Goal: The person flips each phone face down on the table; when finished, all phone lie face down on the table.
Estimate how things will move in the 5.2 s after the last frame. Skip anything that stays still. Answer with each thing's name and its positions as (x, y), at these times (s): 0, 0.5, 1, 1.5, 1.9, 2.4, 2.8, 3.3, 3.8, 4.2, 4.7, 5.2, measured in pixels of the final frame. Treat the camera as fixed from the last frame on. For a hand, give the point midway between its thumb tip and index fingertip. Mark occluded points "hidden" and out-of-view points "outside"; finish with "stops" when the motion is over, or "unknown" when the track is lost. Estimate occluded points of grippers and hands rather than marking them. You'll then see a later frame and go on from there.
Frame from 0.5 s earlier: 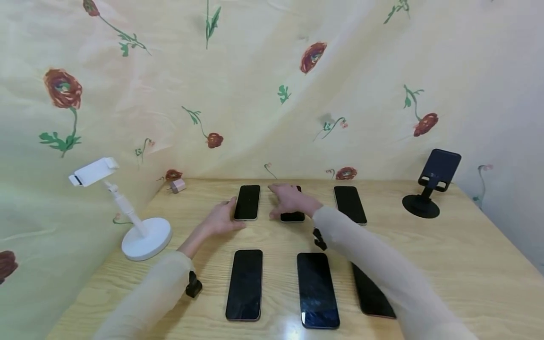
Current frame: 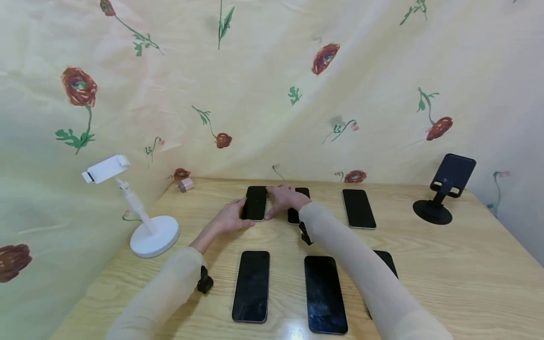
white smartphone: (255, 203) (254, 203) (254, 202) (253, 201) (252, 200) (251, 200) (249, 200) (245, 201) (243, 201) stops
left hand: (259, 209) (259, 209) (258, 209) (258, 209) (258, 208) (259, 206) (259, 200) (256, 196) (252, 195) (250, 195) (249, 196) (244, 196)
right hand: (274, 202) (274, 201) (273, 201) (271, 197) (268, 195) (265, 193) (261, 191) (258, 192) (254, 194) (253, 194) (251, 195) (249, 199)

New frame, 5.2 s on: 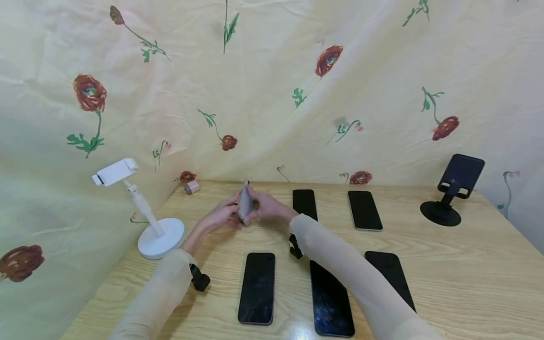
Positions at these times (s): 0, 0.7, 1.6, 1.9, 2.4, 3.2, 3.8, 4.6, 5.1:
left hand: (249, 198) (243, 203) (244, 209) (245, 211) (246, 213) (248, 212) (303, 210) (315, 214) (316, 215)
right hand: (254, 201) (253, 208) (253, 211) (253, 212) (253, 213) (298, 200) (326, 206) stops

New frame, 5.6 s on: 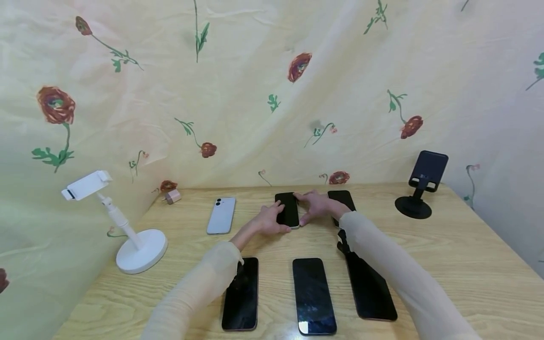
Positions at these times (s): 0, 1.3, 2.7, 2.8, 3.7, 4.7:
white smartphone: (287, 210) (285, 204) (279, 205) (279, 206) (275, 205) (272, 206)
left hand: (296, 216) (298, 210) (291, 196) (291, 196) (284, 198) (278, 198)
right hand: (305, 208) (301, 201) (290, 196) (289, 196) (284, 197) (280, 205)

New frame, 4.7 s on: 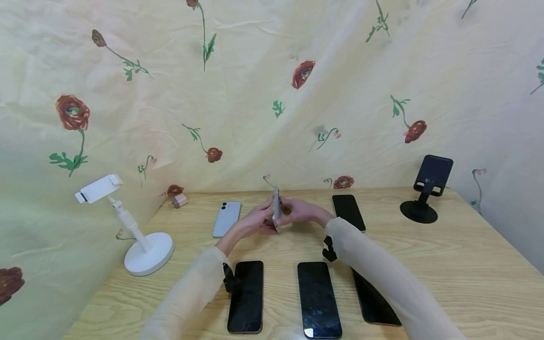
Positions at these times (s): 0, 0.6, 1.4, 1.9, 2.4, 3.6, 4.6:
left hand: (283, 202) (274, 205) (271, 213) (276, 214) (276, 215) (303, 218) (352, 219)
right hand: (284, 208) (282, 211) (280, 215) (279, 216) (279, 217) (328, 194) (370, 211)

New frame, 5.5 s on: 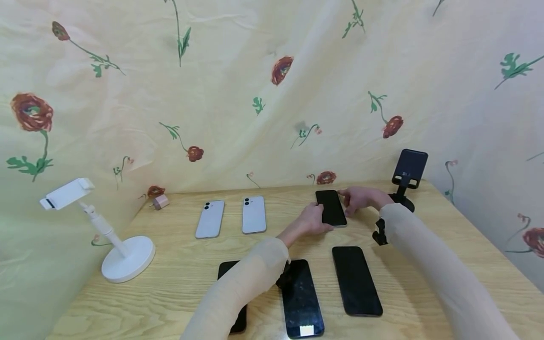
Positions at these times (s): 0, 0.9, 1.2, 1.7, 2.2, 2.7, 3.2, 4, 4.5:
white smartphone: (331, 209) (331, 209) (330, 209) (331, 208) (329, 204) (327, 203) (326, 203) (322, 202) (320, 202)
left hand: (337, 216) (336, 220) (337, 219) (337, 219) (338, 216) (340, 210) (341, 201) (335, 197) (333, 196)
right hand: (351, 203) (349, 200) (348, 198) (348, 199) (348, 196) (345, 194) (343, 195) (337, 196) (334, 195)

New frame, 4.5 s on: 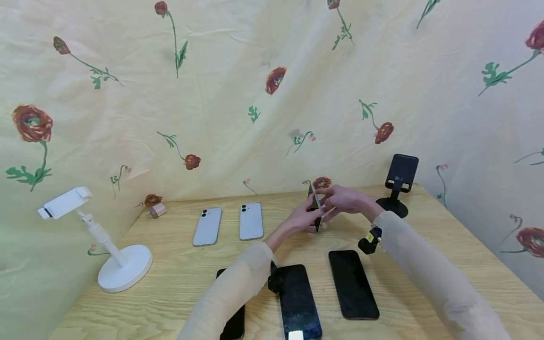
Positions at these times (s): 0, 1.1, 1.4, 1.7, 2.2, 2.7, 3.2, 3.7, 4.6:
white smartphone: (315, 207) (311, 208) (311, 208) (309, 208) (309, 209) (308, 210) (305, 212) stops
left hand: (328, 201) (319, 203) (318, 204) (317, 205) (315, 205) (312, 207) (308, 210) (302, 216) (306, 217)
right hand: (329, 199) (322, 205) (320, 205) (320, 208) (319, 209) (320, 210) (316, 212) stops

